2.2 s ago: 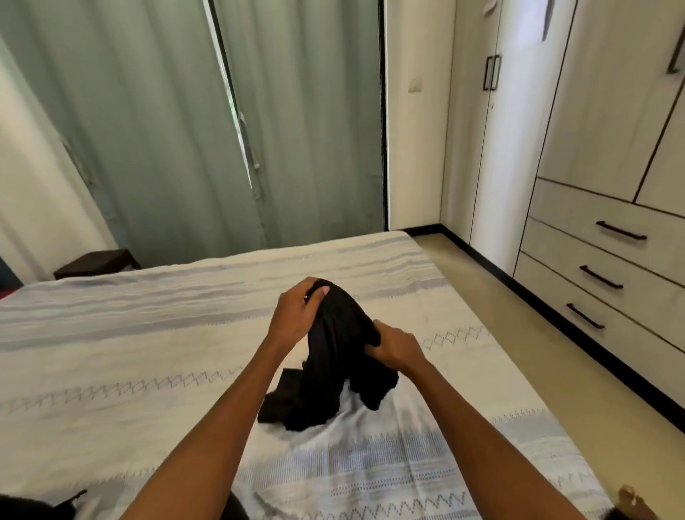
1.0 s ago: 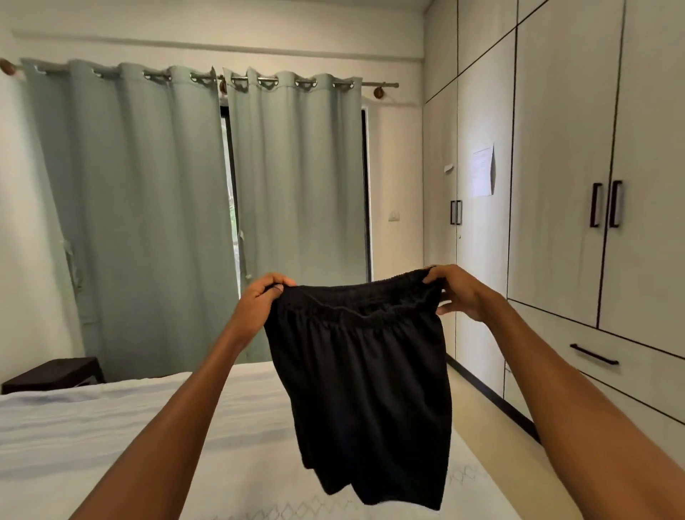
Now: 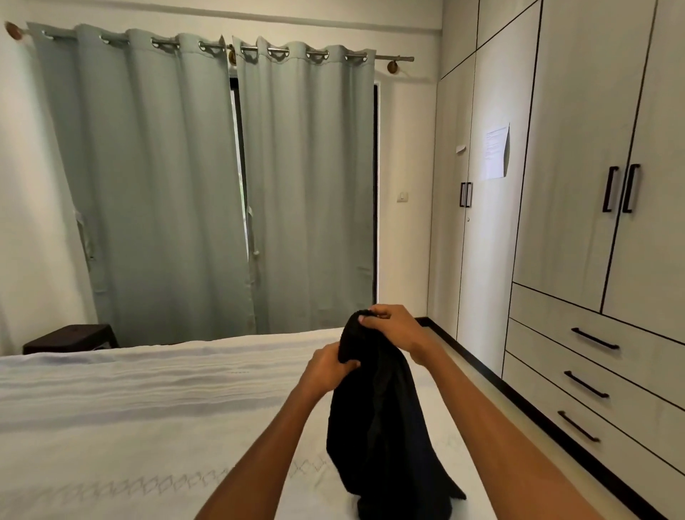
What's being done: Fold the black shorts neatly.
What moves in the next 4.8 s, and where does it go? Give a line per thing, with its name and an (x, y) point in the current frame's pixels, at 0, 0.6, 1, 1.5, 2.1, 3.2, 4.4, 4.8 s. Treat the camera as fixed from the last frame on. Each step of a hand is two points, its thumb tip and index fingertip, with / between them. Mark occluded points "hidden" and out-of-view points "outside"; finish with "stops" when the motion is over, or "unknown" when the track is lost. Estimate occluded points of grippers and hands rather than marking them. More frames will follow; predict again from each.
black shorts: (383, 418) (360, 417) (364, 366) (355, 323) (354, 364) (365, 401) (385, 427) (381, 425)
left hand: (358, 363)/(355, 350) (270, 340)/(277, 342) (281, 293)/(285, 278) (283, 244)/(273, 222) (266, 271)/(279, 273) (352, 335)/(358, 317) (373, 396)/(365, 368) (351, 392)/(345, 378)
right hand: (361, 318)/(357, 321) (421, 354)/(435, 358) (430, 280)/(417, 267) (420, 223)/(423, 218) (428, 245)/(426, 252) (354, 319)/(354, 304) (390, 335)/(379, 317) (388, 337)/(375, 321)

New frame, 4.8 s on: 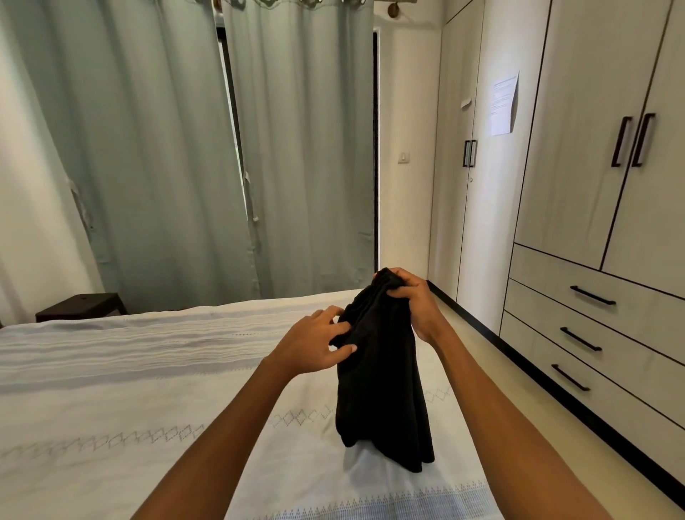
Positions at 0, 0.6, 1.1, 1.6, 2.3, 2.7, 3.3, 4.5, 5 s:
black shorts: (383, 373) (350, 365) (347, 352) (336, 264) (350, 433) (355, 454) (356, 473) (350, 447) (351, 453)
left hand: (355, 344)/(349, 332) (320, 284)/(322, 279) (316, 273)/(313, 280) (320, 261)/(315, 259) outside outside (324, 450)/(317, 464) (274, 453)/(278, 455) (271, 478)/(290, 441)
right hand: (389, 293)/(377, 278) (384, 267)/(376, 266) (361, 264)/(355, 261) (369, 247)/(358, 237) (420, 512)/(397, 490) outside (384, 435)/(384, 424) outside/(302, 490) outside/(297, 497)

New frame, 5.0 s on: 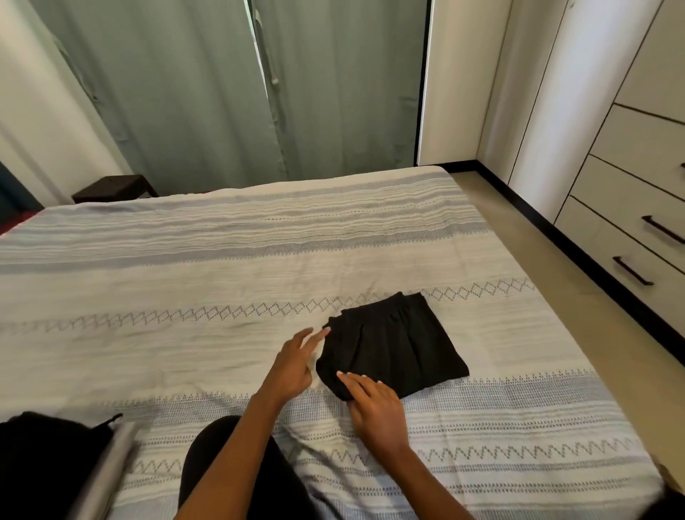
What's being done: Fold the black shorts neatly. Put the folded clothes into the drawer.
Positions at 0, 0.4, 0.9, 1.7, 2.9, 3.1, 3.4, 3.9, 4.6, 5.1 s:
black shorts: (392, 346) (409, 377) (426, 404) (424, 374) (417, 356) (351, 345) (158, 395) outside (142, 497) (157, 454)
left hand: (310, 362)/(327, 330) (350, 426)/(368, 395) (385, 413)/(377, 410) (416, 364)/(413, 353) (372, 370)/(374, 342) (303, 350)/(300, 321) (95, 447)/(69, 416) outside outside/(136, 516) (305, 317)/(291, 290)
right hand: (349, 407)/(337, 381) (426, 426)/(415, 415) (485, 403)/(475, 389) (441, 368)/(449, 351) (463, 377)/(463, 365) (392, 320)/(394, 317) (213, 312)/(216, 303) (125, 423)/(141, 406) (163, 406)/(161, 413) (344, 312)/(348, 292)

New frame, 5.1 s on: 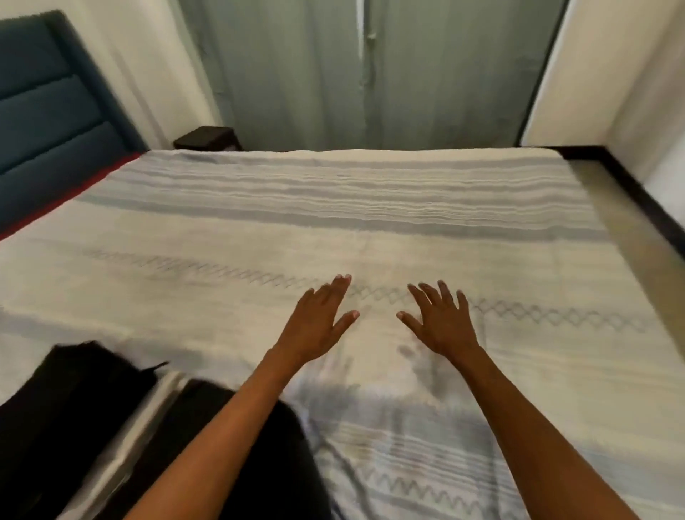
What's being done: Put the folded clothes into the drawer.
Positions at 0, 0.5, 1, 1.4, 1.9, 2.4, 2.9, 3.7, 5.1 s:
left hand: (357, 311)/(347, 276) (523, 247)/(493, 224) (521, 253)/(492, 238) (517, 257)/(487, 243) (521, 252)/(494, 233) outside/(635, 319) outside outside outside
right hand: (402, 313)/(411, 288) (548, 244)/(561, 220) (539, 230)/(546, 212) (536, 232)/(542, 215) (536, 236)/(539, 218) outside/(679, 261) outside outside outside

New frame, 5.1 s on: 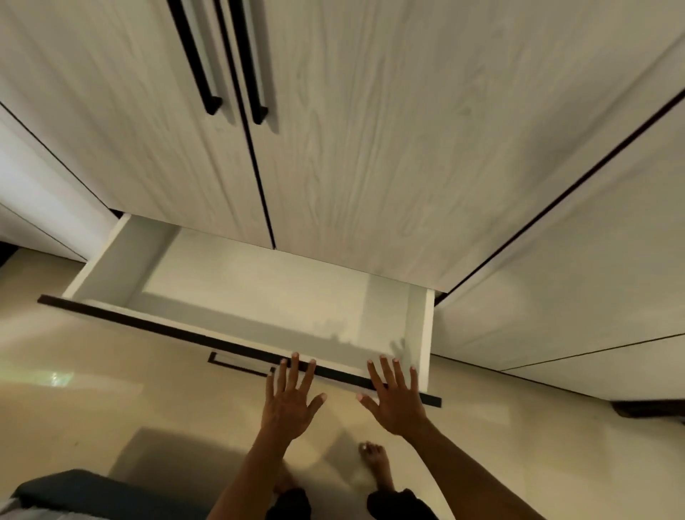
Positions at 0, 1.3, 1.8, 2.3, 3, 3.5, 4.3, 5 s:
left hand: (322, 399)/(307, 375) outside outside outside outside outside outside outside
right hand: (360, 398)/(373, 377) outside/(376, 506) outside outside outside outside outside outside

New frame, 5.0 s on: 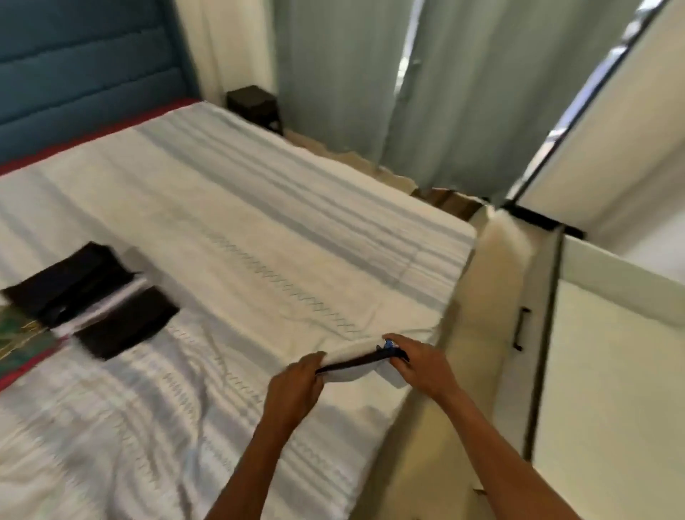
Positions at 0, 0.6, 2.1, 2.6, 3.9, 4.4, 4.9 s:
stack of folded white and gray shirts: (355, 359) (676, 414) (570, 443) (570, 433) (570, 433) hidden hidden
left hand: (324, 383)/(322, 363) (638, 369)/(656, 365) (540, 406)/(582, 427) (560, 417)/(609, 424) (310, 371)/(283, 356) (186, 359)/(158, 367) (142, 360)/(109, 361)
right hand: (391, 355)/(386, 337) outside (545, 441)/(582, 478) (565, 442)/(613, 470) (370, 379)/(371, 354) (239, 354)/(238, 332) (175, 324)/(154, 303)

